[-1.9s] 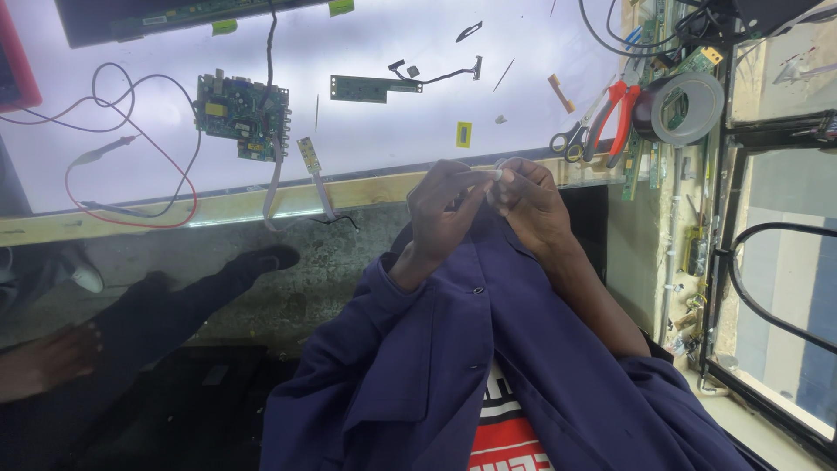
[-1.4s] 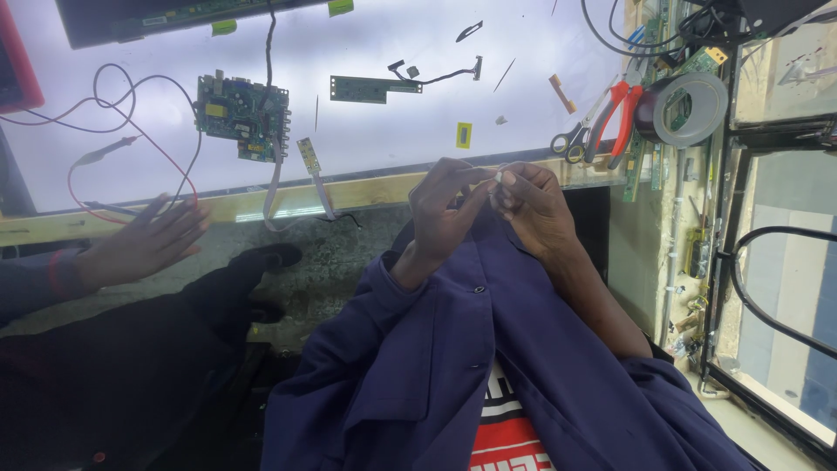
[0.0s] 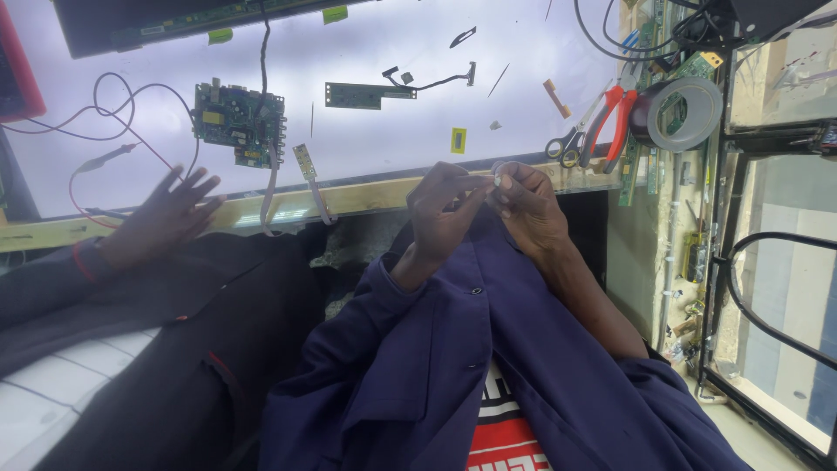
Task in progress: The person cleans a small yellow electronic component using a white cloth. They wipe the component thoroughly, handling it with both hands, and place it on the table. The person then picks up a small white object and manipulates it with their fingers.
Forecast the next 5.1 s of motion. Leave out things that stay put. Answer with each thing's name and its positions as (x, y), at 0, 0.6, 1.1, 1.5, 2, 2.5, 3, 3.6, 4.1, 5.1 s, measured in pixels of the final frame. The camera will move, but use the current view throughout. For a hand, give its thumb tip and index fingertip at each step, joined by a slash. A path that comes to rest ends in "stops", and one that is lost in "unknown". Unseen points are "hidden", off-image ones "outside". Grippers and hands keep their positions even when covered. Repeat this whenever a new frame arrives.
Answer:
small white cloth wad: (497, 181) (497, 179) (498, 183) (501, 186) (499, 189) (496, 192) stops
left hand: (492, 183)/(489, 176) (493, 180)/(490, 172) (500, 183)/(494, 179) (499, 190)/(493, 182) (498, 189)/(491, 179) (493, 189)/(488, 179) (492, 192)/(491, 186) (491, 198)/(490, 190) (492, 201)/(491, 195) (478, 195)/(483, 181)
right hand: (499, 180)/(497, 180) (504, 174)/(494, 177) (501, 183)/(489, 179) (507, 182)/(498, 184) (505, 183)/(498, 183) (491, 192)/(496, 179) (500, 186)/(499, 184) (491, 197)/(494, 190) (498, 196)/(498, 199) (497, 194)/(492, 197)

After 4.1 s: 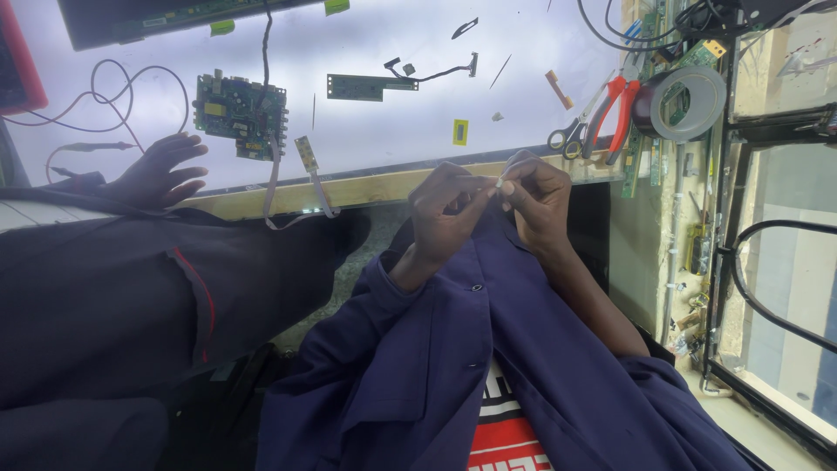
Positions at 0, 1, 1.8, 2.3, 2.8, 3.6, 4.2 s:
small white cloth wad: (500, 184) (497, 184) hidden hidden hidden (455, 112) (458, 119)
left hand: (494, 185)/(494, 179) (481, 178)/(485, 164) (426, 199)/(433, 190) (427, 196)/(435, 187) (443, 179)/(448, 168) (432, 111)/(444, 105) (440, 114)/(449, 108)

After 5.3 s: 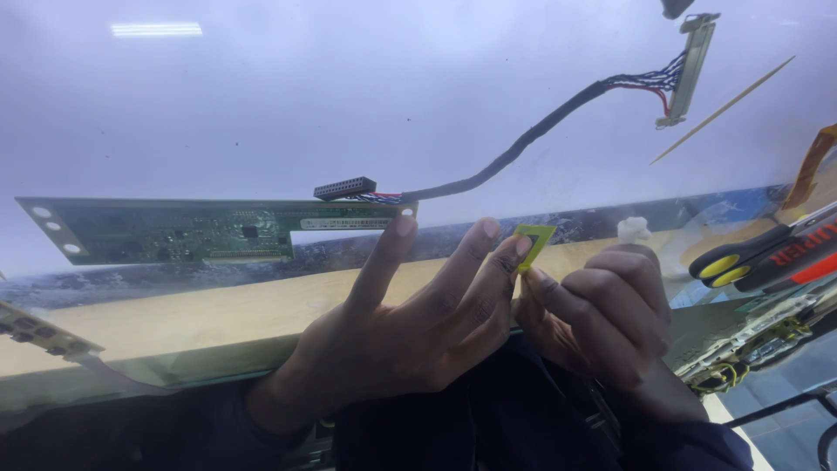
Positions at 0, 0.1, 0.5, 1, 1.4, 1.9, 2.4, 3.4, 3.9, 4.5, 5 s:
small white cloth wad: (527, 272) (540, 270) (525, 273) (528, 269) (550, 266) (568, 266) (560, 257) (561, 251) (579, 256) (556, 242) (564, 236)
left hand: (500, 312)/(512, 267) (501, 310)/(509, 264) (502, 306)/(511, 264) (504, 301)/(510, 266) (507, 294)/(512, 268) (503, 300)/(515, 275) (502, 305)/(522, 261) (502, 301)/(516, 265) (507, 295)/(522, 262) stops
right hand: (535, 273)/(536, 276) (547, 271)/(545, 275) (537, 272)/(538, 276) (542, 272)/(542, 274) (559, 263)/(554, 265) (576, 260)/(579, 272) (557, 262)/(563, 270) (563, 254)/(567, 260) (585, 248)/(589, 267) (565, 241)/(569, 262) (571, 235)/(574, 249)

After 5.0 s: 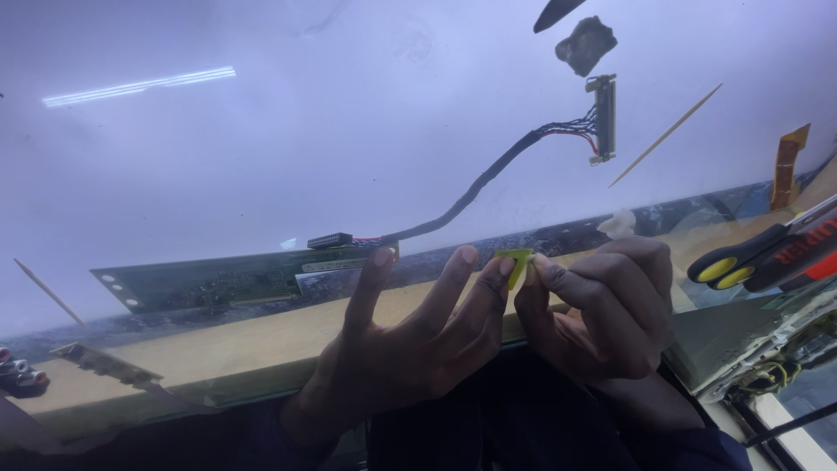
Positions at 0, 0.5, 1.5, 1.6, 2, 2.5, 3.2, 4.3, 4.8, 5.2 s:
small white cloth wad: (531, 259) (539, 253) (552, 253) (546, 273) (533, 275) (523, 280) (535, 271) (557, 273) (502, 290) (514, 290)
left hand: (483, 315)/(495, 285) (483, 316)/(494, 285) (480, 314)/(495, 288) (481, 314)/(495, 288) (482, 321)/(497, 288) (480, 318)/(497, 288) (487, 315)/(500, 287) (487, 312)/(505, 289) (468, 334)/(488, 286) (468, 335)/(485, 288)
right hand: (537, 258)/(541, 270) (547, 252)/(546, 268) (558, 252)/(560, 271) (554, 266)/(562, 285) (540, 271)/(545, 285) (536, 275)/(540, 289) (553, 258)/(551, 279) (561, 268)/(568, 280) (505, 291)/(520, 301) (513, 290)/(522, 304)

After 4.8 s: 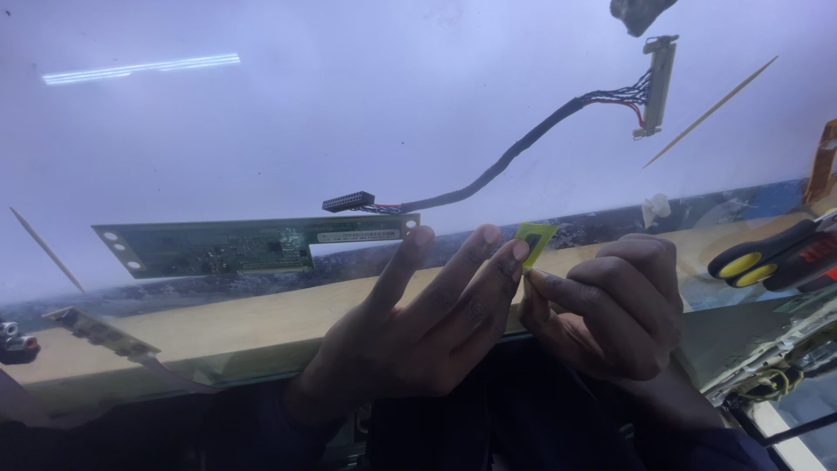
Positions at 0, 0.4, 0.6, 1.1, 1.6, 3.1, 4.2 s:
small white cloth wad: (527, 272) (540, 272) (527, 270) (526, 272) (528, 269) (535, 271) (803, 425)
small yellow electronic component: (534, 242) (533, 244) (533, 242) (533, 244) (532, 243) (532, 246) (516, 257)
left hand: (494, 313)/(515, 266) (495, 314)/(511, 268) (497, 312)/(509, 267) (496, 305)/(508, 267) (500, 307)/(516, 265) (518, 282)/(527, 265) (518, 325)/(546, 334)
right hand: (531, 273)/(545, 284) (540, 272)/(547, 287) (532, 269)/(540, 283) (530, 272)/(539, 285) (539, 269)/(544, 282) (553, 266)/(551, 280) (830, 431)/(795, 423)

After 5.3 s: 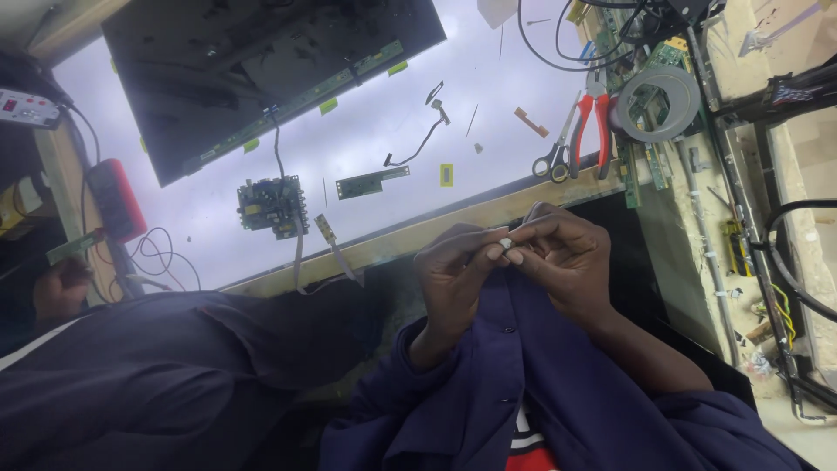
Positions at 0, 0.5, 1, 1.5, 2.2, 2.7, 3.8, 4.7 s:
small white cloth wad: (505, 243) (510, 280) (518, 276) (523, 278) (528, 269) (524, 274) (538, 281) (537, 291)
left hand: (500, 245)/(501, 233) (501, 276)/(505, 261) (515, 282)/(513, 267) (526, 277)/(516, 270) (531, 271)/(522, 264) (517, 272)/(505, 268) (514, 278)/(497, 280) (531, 291)/(513, 291)
right hand: (501, 250)/(506, 239) (511, 278)/(509, 274) (515, 279)/(517, 272) (522, 281)/(528, 277) (535, 269)/(536, 266) (539, 274)/(535, 268) (576, 275)/(575, 283) (556, 289)/(552, 286)

